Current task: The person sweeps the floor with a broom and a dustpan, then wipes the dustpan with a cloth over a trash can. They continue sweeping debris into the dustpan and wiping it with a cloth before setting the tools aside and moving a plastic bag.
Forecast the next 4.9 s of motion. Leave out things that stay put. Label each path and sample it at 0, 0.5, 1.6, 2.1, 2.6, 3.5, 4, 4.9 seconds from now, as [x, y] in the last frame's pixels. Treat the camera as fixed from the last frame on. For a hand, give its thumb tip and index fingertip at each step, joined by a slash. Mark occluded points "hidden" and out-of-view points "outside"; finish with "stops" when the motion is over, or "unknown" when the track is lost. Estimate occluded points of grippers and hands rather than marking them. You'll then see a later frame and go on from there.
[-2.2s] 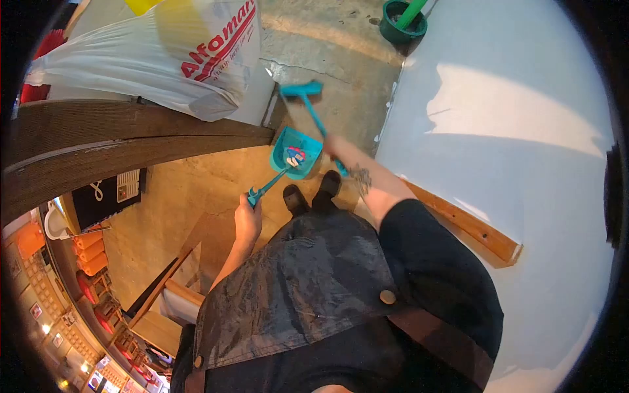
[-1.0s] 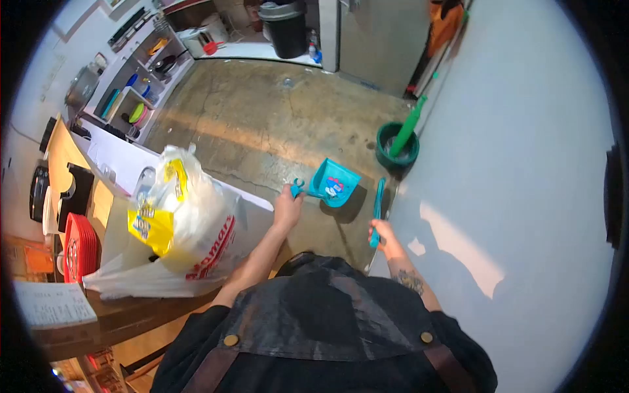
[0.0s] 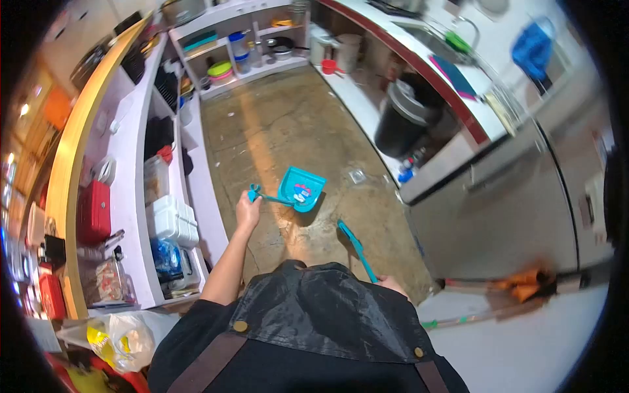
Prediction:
teal broom: [359, 250] [322, 129] [277, 45] [293, 39] [310, 32] [336, 56] [334, 50] [331, 43]
teal long-handled dustpan: [300, 191] [240, 153] [224, 95] [225, 95] [229, 91] stops
red plastic water dipper: [329, 67] [329, 67] [329, 67] [329, 67] [329, 67] [330, 66] [325, 53] hidden
left hand: [259, 196]/[253, 196] [219, 135]/[214, 135] [207, 70]/[204, 73] [198, 75]/[194, 78] [261, 30]/[261, 30] [324, 68]/[326, 68] [320, 56]/[319, 55] [321, 21]/[319, 20]
right hand: [371, 285]/[371, 279] [346, 159]/[346, 161] [287, 50]/[286, 51] [297, 40]/[298, 43] [320, 31]/[318, 34] [352, 43]/[344, 48] [350, 40]/[344, 45] [338, 35]/[339, 39]

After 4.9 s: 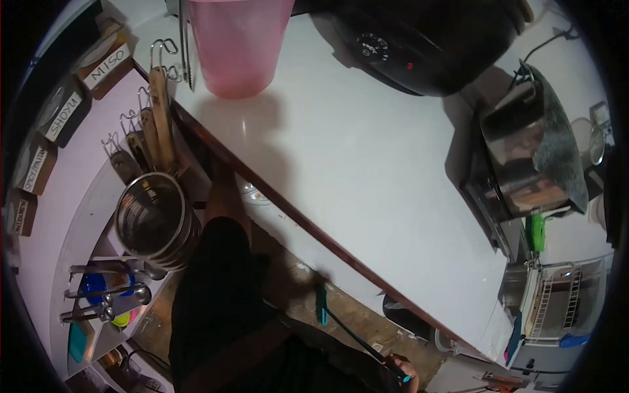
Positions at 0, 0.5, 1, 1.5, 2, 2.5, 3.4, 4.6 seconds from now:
teal broom: [346, 330] [346, 321] [327, 314] [298, 358] [234, 336] [211, 309] outside outside
teal long-handled dustpan: [190, 379] [190, 379] [190, 379] [190, 379] [190, 379] [188, 384] outside outside
left hand: [232, 141]/[224, 136] [216, 138]/[210, 136] [243, 157]/[236, 154] outside/[243, 385] unknown
right hand: [389, 368]/[386, 362] [398, 346]/[392, 350] [376, 363]/[371, 362] [349, 359]/[346, 355] [289, 364]/[288, 356] [210, 323]/[210, 321] outside outside

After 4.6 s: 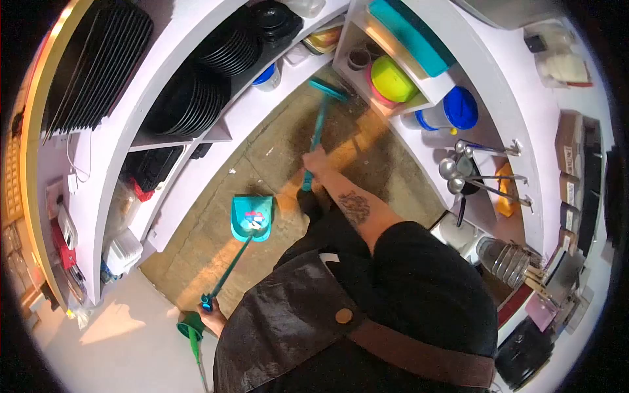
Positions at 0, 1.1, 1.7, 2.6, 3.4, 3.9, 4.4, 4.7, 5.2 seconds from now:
teal broom: [319, 123] [321, 188] [274, 184] [274, 176] [303, 225] [394, 246] [339, 272] [399, 285] [362, 306]
teal long-handled dustpan: [252, 219] [253, 219] [245, 239] [244, 258] [246, 253] [251, 262] [279, 282] [277, 279] [263, 278]
left hand: [213, 295]/[207, 300] [208, 297]/[203, 301] [198, 316]/[193, 319] [209, 335]/[204, 337] [210, 333]/[203, 334] [229, 342]/[224, 345] [257, 363]/[251, 366] [251, 358]/[245, 360] [233, 351]/[228, 354]
right hand: [302, 154]/[304, 154] [358, 224]/[352, 204] [310, 220]/[306, 201] [268, 214]/[268, 205] [298, 253]/[301, 246] [408, 283]/[408, 276] [348, 297]/[349, 291] [406, 311]/[404, 301] [369, 328]/[369, 319]

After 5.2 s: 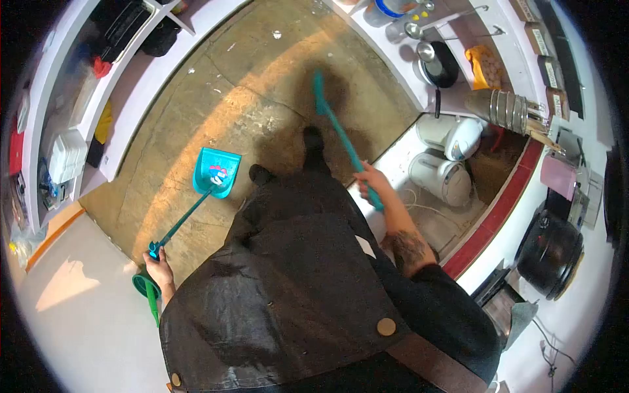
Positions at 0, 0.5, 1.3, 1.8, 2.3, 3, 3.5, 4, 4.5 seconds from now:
teal broom: [341, 135] [274, 134] [209, 45] [186, 57] [116, 162] [126, 150] [96, 183] [102, 191] [99, 204]
teal long-handled dustpan: [215, 174] [183, 186] [149, 174] [108, 163] [88, 174] [80, 191] [83, 207] [96, 229] [95, 235]
left hand: [159, 245]/[154, 252] [147, 255]/[143, 260] [113, 252]/[109, 255] [82, 228]/[79, 232] [71, 210]/[68, 214] [73, 216]/[71, 218] [85, 254]/[84, 257] [97, 274]/[98, 278] [96, 271]/[96, 277]
right hand: [357, 173]/[355, 164] [264, 158]/[265, 155] [203, 74]/[207, 71] [191, 89]/[196, 76] [123, 193]/[128, 172] [132, 178]/[133, 178] [104, 202]/[110, 188] [106, 217]/[110, 207] [114, 223]/[110, 204]

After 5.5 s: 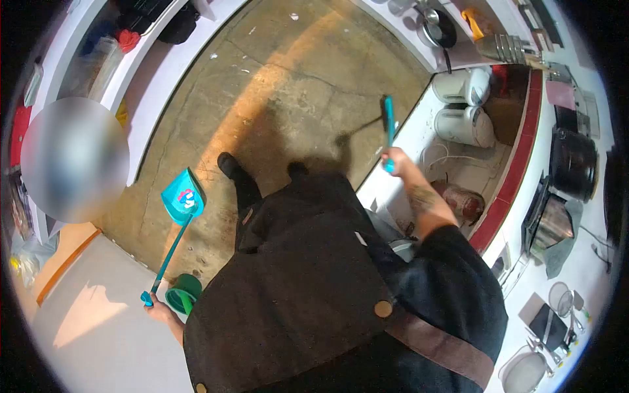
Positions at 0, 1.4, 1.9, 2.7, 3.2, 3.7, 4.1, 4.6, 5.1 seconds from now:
teal broom: [390, 133] [327, 229] [250, 246] [285, 233] [409, 112] [424, 76] [424, 115] [356, 199] [309, 261]
teal long-handled dustpan: [183, 198] [171, 262] [188, 255] [191, 241] [217, 183] [274, 125] [315, 92] [307, 98] [291, 164]
left hand: [150, 290]/[151, 298] [150, 321]/[151, 326] [150, 318]/[149, 323] [142, 302]/[138, 304] [147, 264]/[139, 269] [156, 169]/[137, 170] [216, 80]/[195, 78] [209, 48]/[199, 44] [210, 108]/[202, 95]
right hand: [383, 150]/[386, 152] [321, 245]/[322, 246] [278, 267]/[278, 255] [302, 269]/[302, 246] [396, 149]/[405, 141] [418, 109]/[422, 103] [402, 140]/[409, 140] [318, 226]/[328, 226] [275, 285]/[284, 281]

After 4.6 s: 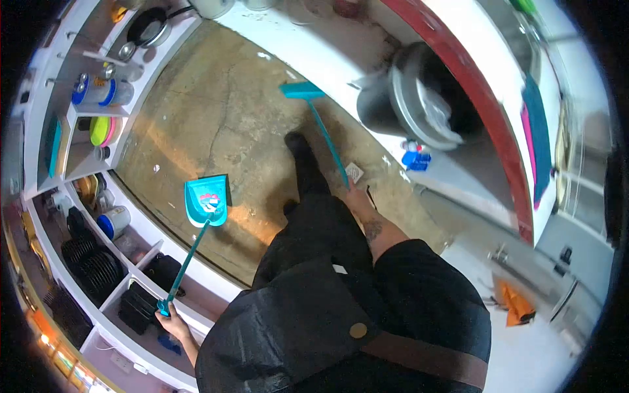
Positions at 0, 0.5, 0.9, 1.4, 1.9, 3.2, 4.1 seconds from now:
teal broom: [325, 136] [385, 205] [429, 217] [435, 249] [415, 266] [349, 279] [360, 370]
teal long-handled dustpan: [206, 201] [264, 228] [324, 256] [361, 272] [351, 284] [352, 351] [372, 375]
left hand: [168, 300]/[167, 305] [205, 309]/[197, 311] [282, 342]/[274, 346] [327, 325]/[319, 329] [319, 318]/[311, 322] [360, 373]/[359, 377] [386, 376]/[385, 379]
right hand: [347, 187]/[351, 173] [398, 248]/[399, 235] [443, 249]/[439, 236] [466, 266]/[458, 256] [456, 273]/[446, 265] [384, 280]/[383, 276] [386, 366]/[373, 362]

